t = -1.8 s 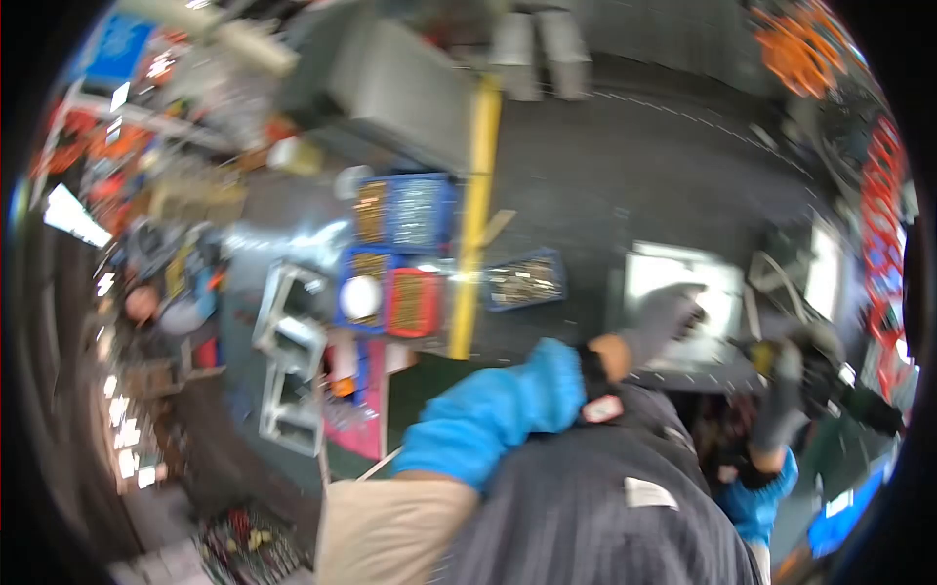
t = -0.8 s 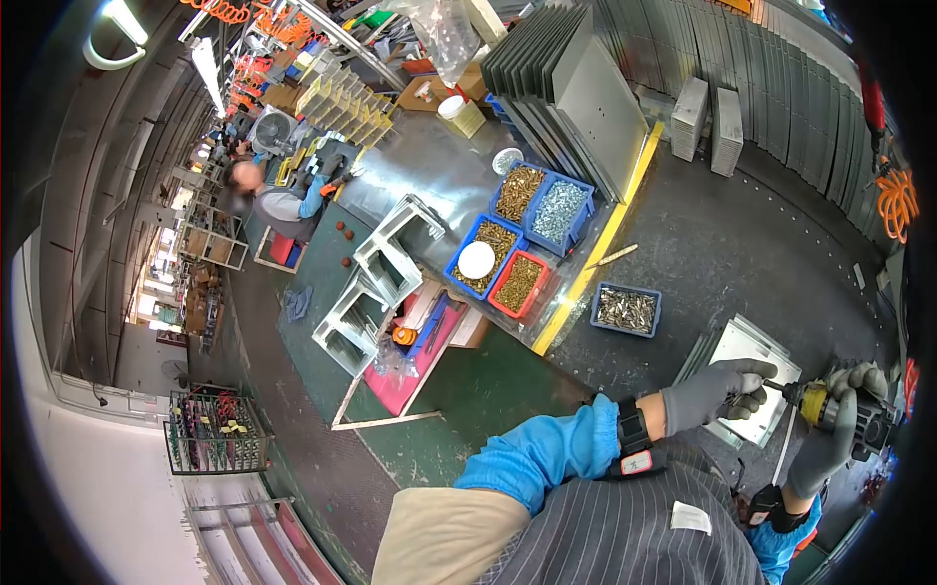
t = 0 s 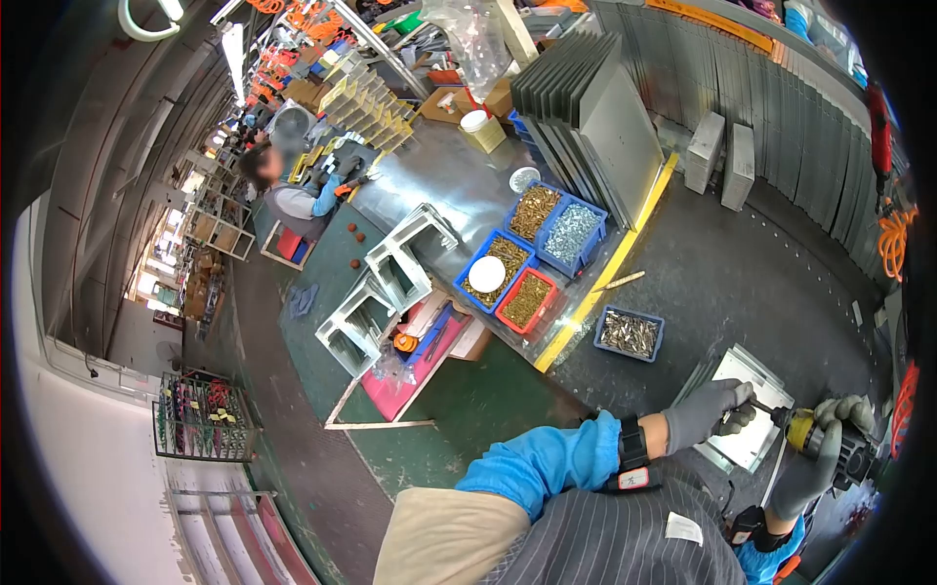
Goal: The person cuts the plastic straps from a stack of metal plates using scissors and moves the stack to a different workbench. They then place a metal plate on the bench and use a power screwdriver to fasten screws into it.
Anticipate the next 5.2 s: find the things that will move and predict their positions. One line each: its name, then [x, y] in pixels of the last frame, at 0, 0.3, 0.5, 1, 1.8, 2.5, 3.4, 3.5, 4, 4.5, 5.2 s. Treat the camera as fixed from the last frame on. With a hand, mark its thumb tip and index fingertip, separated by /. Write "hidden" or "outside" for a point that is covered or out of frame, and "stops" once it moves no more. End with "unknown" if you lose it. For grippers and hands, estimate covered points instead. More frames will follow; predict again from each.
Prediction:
pneumatic screwdriver with yellow collar: [834, 446] [837, 445] [838, 441] [833, 382] [776, 359] [842, 391] [758, 392] [751, 389] [788, 426] [817, 451] [805, 473]
left hand: [749, 385]/[753, 399] [746, 381]/[752, 396] [743, 383]/[749, 395] [748, 434]/[748, 430] [731, 428]/[730, 426] [750, 383]/[757, 388] [696, 362]/[713, 361] [690, 361]/[707, 361] [705, 363]/[716, 369] [716, 379]/[723, 399] [678, 411]/[699, 420]
right hand: [833, 426]/[847, 404] [832, 426]/[849, 399] [833, 420]/[849, 393] [802, 359]/[824, 339] [743, 349]/[759, 330] [820, 361]/[839, 335] [750, 364]/[773, 334] [740, 362]/[763, 333] [779, 399]/[800, 369] [799, 429]/[819, 394] [802, 458]/[822, 416]

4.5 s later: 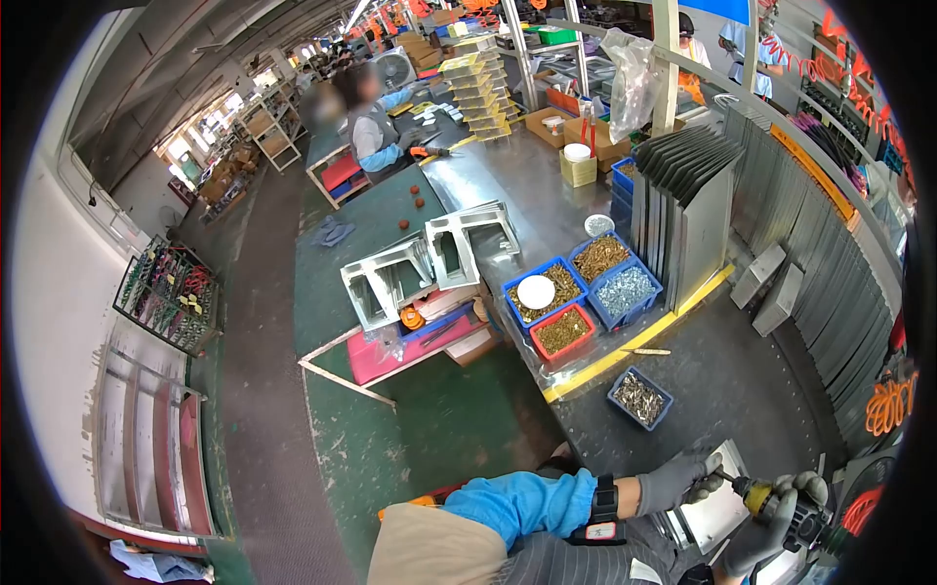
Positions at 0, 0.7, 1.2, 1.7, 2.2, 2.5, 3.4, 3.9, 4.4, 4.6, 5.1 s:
pneumatic screwdriver with yellow collar: [798, 516] [785, 533] [670, 458] [552, 389] [543, 392] [571, 417] [794, 528] [784, 494] [745, 491] [742, 493] [762, 497]
left hand: [719, 455]/[717, 475] [680, 472]/[690, 487] [603, 432]/[620, 463] [538, 400]/[536, 428] [535, 397]/[529, 422] [547, 405]/[539, 428] [683, 503]/[688, 513] [700, 537]/[704, 527] [696, 538]/[700, 527] [710, 511]/[717, 505] [697, 529]/[705, 518]
right hand: [790, 496]/[809, 474] [787, 518]/[805, 493] [675, 436]/[690, 415] [554, 370]/[572, 350] [545, 372]/[569, 350] [573, 393]/[597, 374] [789, 511]/[810, 490] [753, 480]/[773, 465] [716, 481]/[733, 465] [712, 478]/[725, 468] [735, 482]/[755, 470]

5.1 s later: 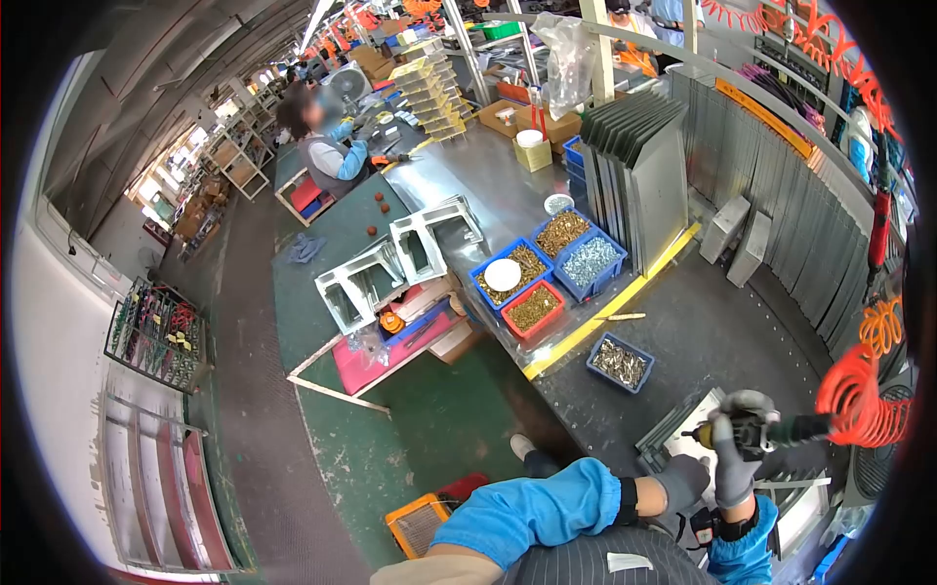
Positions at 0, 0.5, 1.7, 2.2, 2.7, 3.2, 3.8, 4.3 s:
pneumatic screwdriver with yellow collar: [754, 431] [811, 463] [789, 412] [822, 424] [817, 475] [826, 529] hidden hidden
rectangular metal plate: [698, 439] [698, 439] [698, 439] [698, 439] [698, 439] [698, 439] [715, 450] [717, 443]
left hand: [700, 483]/[706, 471] [672, 415]/[687, 412] [699, 399]/[713, 405] [707, 416]/[719, 419] [703, 419]/[699, 431] [707, 384]/[706, 395] [682, 467]/[687, 464] [741, 404]/[732, 404]
right hand: [721, 420]/[740, 403] [801, 437]/[817, 416] [781, 388]/[803, 371] [818, 397]/[830, 384] [826, 455]/[835, 439] [835, 513]/[850, 502] unknown

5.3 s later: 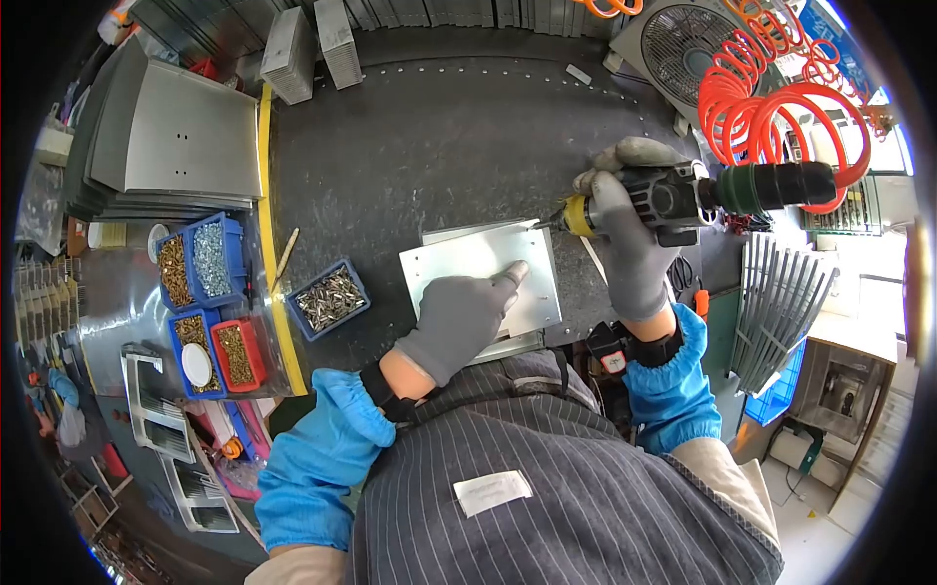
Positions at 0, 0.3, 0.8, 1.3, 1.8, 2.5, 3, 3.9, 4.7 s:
pneumatic screwdriver with yellow collar: [681, 199] [677, 201] [671, 199] [661, 196] [729, 266] [719, 355] [722, 375] [693, 348] [683, 360]
handful of screws: hidden hidden hidden hidden [470, 284] [495, 346] [510, 347] [490, 297] [490, 301]
left hand: [510, 300]/[523, 268] [510, 300]/[522, 268] [510, 304]/[520, 269] [504, 311]/[519, 268] [465, 266]/[493, 254] [494, 314]/[523, 302] [504, 310]/[533, 316] [491, 264]/[511, 263] [492, 264]/[511, 260]
right hand: [599, 183]/[624, 149] [596, 186]/[622, 149] [589, 182]/[616, 147] [579, 184]/[602, 149] [685, 243]/[724, 177] [665, 330]/[711, 278] [679, 353]/[728, 308] [637, 323]/[668, 293] [614, 329]/[641, 302]

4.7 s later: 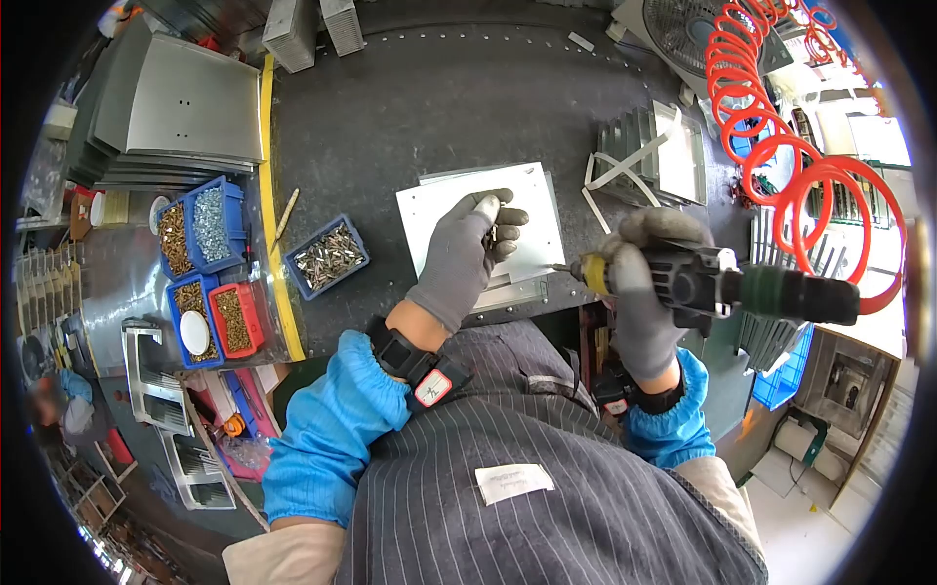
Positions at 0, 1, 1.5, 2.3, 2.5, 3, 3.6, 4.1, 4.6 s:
pneumatic screwdriver with yellow collar: [700, 284] [578, 128] [447, 90] [428, 101] [433, 98] [407, 101] [537, 111] [633, 244] [601, 317]
handful of screws: [489, 240] hidden hidden hidden hidden hidden [434, 248] [409, 286] [406, 307]
left hand: [491, 200]/[511, 199] [415, 211]/[460, 218] [467, 211]/[485, 200] [467, 207]/[485, 195] [470, 209]/[487, 198] [469, 209]/[486, 197] [426, 222]/[461, 209] [396, 249]/[433, 245] [390, 260]/[428, 273]
right hand: [621, 251]/[648, 218] [521, 106]/[533, 37] [370, 125]/[378, 69] [365, 130]/[360, 80] [367, 130]/[363, 81] [340, 148]/[339, 100] [460, 94]/outside [551, 216]/[585, 113] [516, 277]/[578, 199]

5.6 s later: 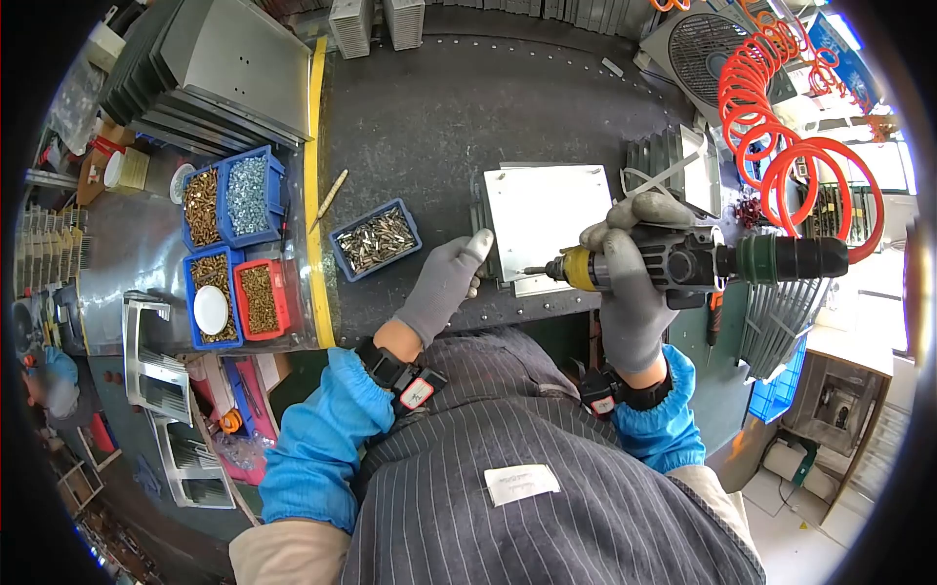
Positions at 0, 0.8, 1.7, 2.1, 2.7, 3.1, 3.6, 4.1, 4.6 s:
pneumatic screwdriver with yellow collar: [685, 263] [660, 290] [791, 287] [803, 276] [795, 225] [777, 175] [758, 184] [726, 160] [685, 130]
rectangular metal plate: [549, 222] [549, 222] [559, 219] [566, 219] [474, 79] [481, 117] stops
handful of screws: hidden hidden hidden hidden hidden [524, 204] [558, 236] stops
left hand: [485, 234]/[492, 259] [504, 244]/[499, 264] [514, 168]/[499, 160] [535, 183]/[491, 182] [431, 107]/[437, 126] [535, 163]/[549, 176] [568, 192]/[581, 206] [566, 197]/[580, 213] [555, 209]/[567, 206]
right hand: [610, 242]/[641, 202] [560, 256]/[573, 235] [765, 264]/[787, 234] [787, 254]/[801, 233] [773, 207]/[785, 183] [755, 165]/[769, 127] [725, 171]/[743, 131] [682, 142]/[699, 112] [627, 122]/[645, 96]

